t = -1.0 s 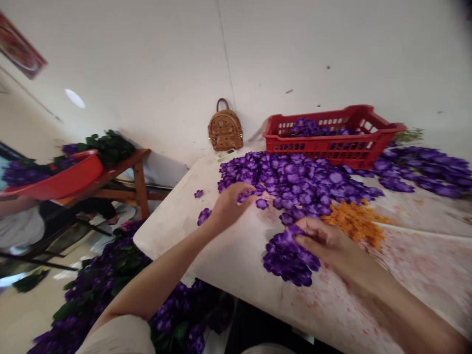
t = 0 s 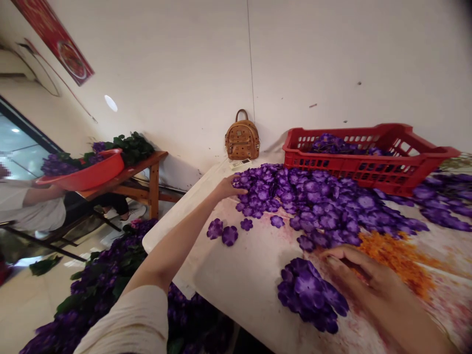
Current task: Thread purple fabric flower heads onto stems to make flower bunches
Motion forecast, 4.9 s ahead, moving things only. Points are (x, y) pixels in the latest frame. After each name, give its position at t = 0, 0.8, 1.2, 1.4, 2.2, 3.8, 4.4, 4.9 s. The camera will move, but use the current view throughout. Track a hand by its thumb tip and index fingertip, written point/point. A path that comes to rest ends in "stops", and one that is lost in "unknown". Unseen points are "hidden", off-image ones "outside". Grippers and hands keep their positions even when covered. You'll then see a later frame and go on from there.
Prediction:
left hand: (246, 194)/(242, 178) (279, 162)/(270, 160) (280, 173)/(279, 175) (266, 177)/(270, 178) (239, 236)/(236, 220) (256, 179)/(255, 170) (267, 155)/(266, 159) (260, 235)/(252, 226)
right hand: (326, 257)/(317, 262) (338, 257)/(332, 267) unknown

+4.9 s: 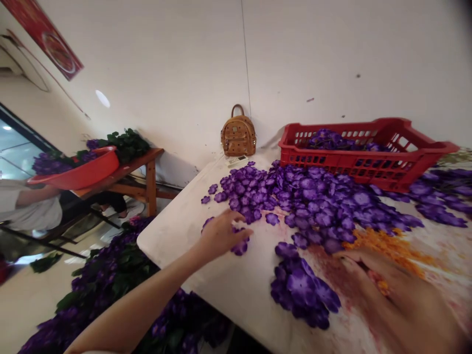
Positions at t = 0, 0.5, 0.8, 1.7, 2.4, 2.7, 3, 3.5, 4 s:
purple fabric flower head: (240, 246) (241, 238) (253, 231) hidden hidden hidden hidden hidden hidden
purple fabric flower head: (208, 225) (208, 225) (208, 225) (208, 225) (208, 225) (208, 225) (208, 225) (208, 225) (222, 223)
left hand: (254, 232)/(247, 223) (242, 228)/(240, 228) (254, 225)/(250, 226) (249, 218)/(252, 220) (291, 214)/(297, 211) (268, 188)/(275, 181) (304, 248)/(313, 239) (220, 191)/(217, 192) (226, 222)/(223, 228)
right hand: (345, 263)/(337, 264) (342, 259)/(333, 257) (338, 257)/(330, 259) (337, 259)/(328, 258) (340, 259)/(331, 267) (343, 262)/(332, 269) (344, 261)/(333, 268) (343, 265)/(333, 264) (340, 257)/(332, 254)

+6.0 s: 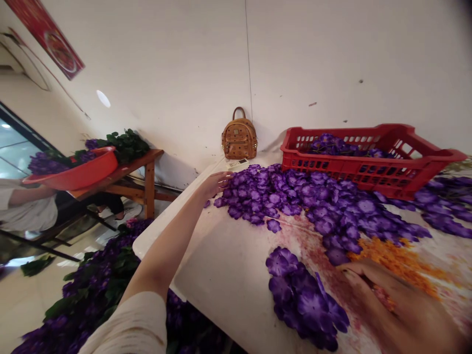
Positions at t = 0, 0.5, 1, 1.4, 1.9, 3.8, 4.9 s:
left hand: (229, 174)/(232, 174) (239, 183)/(239, 177) (241, 180)/(242, 172) (240, 189)/(240, 185) (254, 175)/(255, 171) (255, 167)/(252, 174) (245, 162)/(248, 165)

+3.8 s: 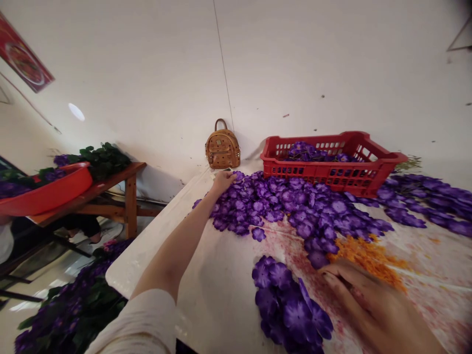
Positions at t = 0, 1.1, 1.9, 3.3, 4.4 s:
left hand: (239, 176)/(236, 183) (228, 171)/(231, 174) (232, 188)/(231, 183) (250, 197)/(251, 189) (235, 220)/(237, 198)

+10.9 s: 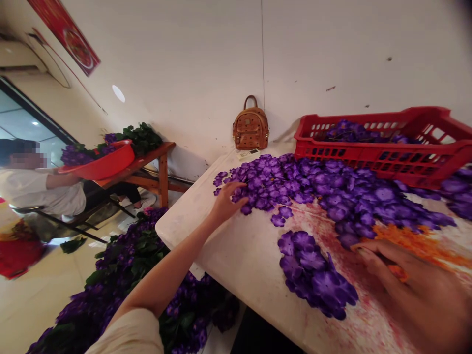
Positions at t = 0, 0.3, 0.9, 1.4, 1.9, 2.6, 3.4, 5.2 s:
left hand: (249, 199)/(251, 187) (284, 219)/(291, 216) (253, 183)/(250, 171) (248, 165)/(253, 167) (247, 169)/(251, 163) (254, 175)/(255, 179) (275, 200)/(275, 199) (241, 167)/(251, 163)

